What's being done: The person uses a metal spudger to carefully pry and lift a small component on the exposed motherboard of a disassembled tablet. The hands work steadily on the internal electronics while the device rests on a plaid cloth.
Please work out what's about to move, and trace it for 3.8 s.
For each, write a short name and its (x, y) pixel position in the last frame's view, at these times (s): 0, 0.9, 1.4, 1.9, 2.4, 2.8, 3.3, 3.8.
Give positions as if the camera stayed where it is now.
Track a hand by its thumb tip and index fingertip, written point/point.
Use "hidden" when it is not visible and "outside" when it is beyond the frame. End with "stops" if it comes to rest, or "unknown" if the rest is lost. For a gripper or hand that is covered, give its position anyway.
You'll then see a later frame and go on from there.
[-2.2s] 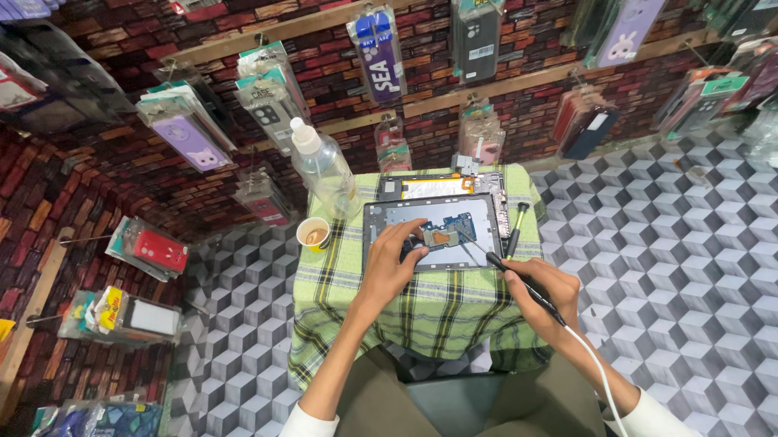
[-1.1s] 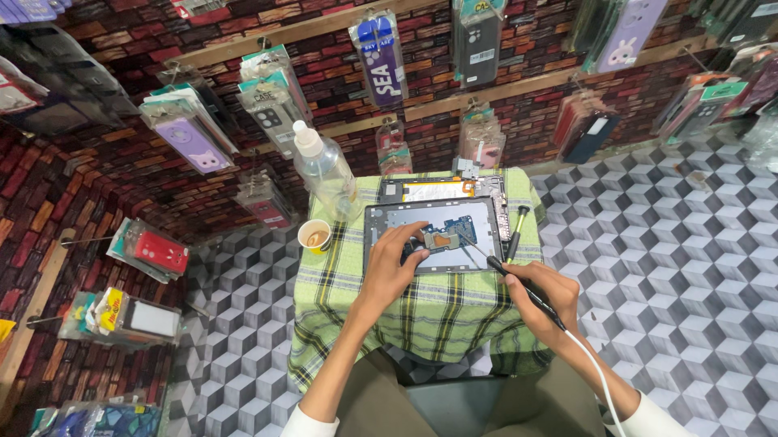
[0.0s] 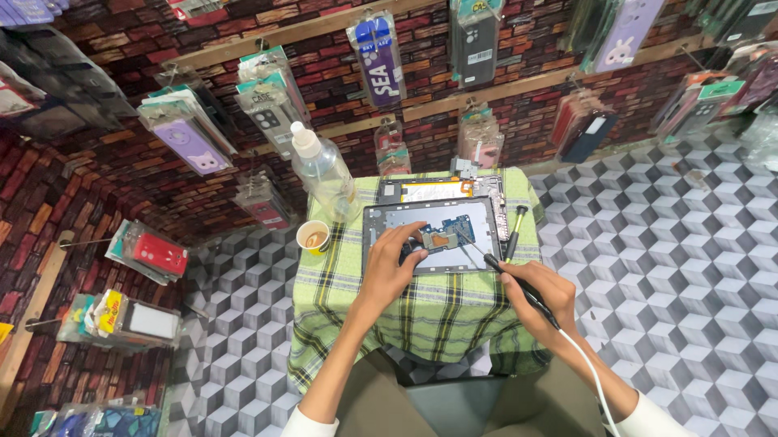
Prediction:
black soldering iron with white cord: (513, 280) (511, 280) (512, 279) (527, 279) (543, 288) (545, 289) (540, 276) (528, 276)
right hand: (506, 276)/(504, 263) (503, 278)/(502, 262) (505, 277)/(505, 263) (524, 276)/(518, 268) (542, 286)/(532, 277) (545, 286)/(537, 279) (539, 273)/(533, 267) (524, 270)/(520, 264)

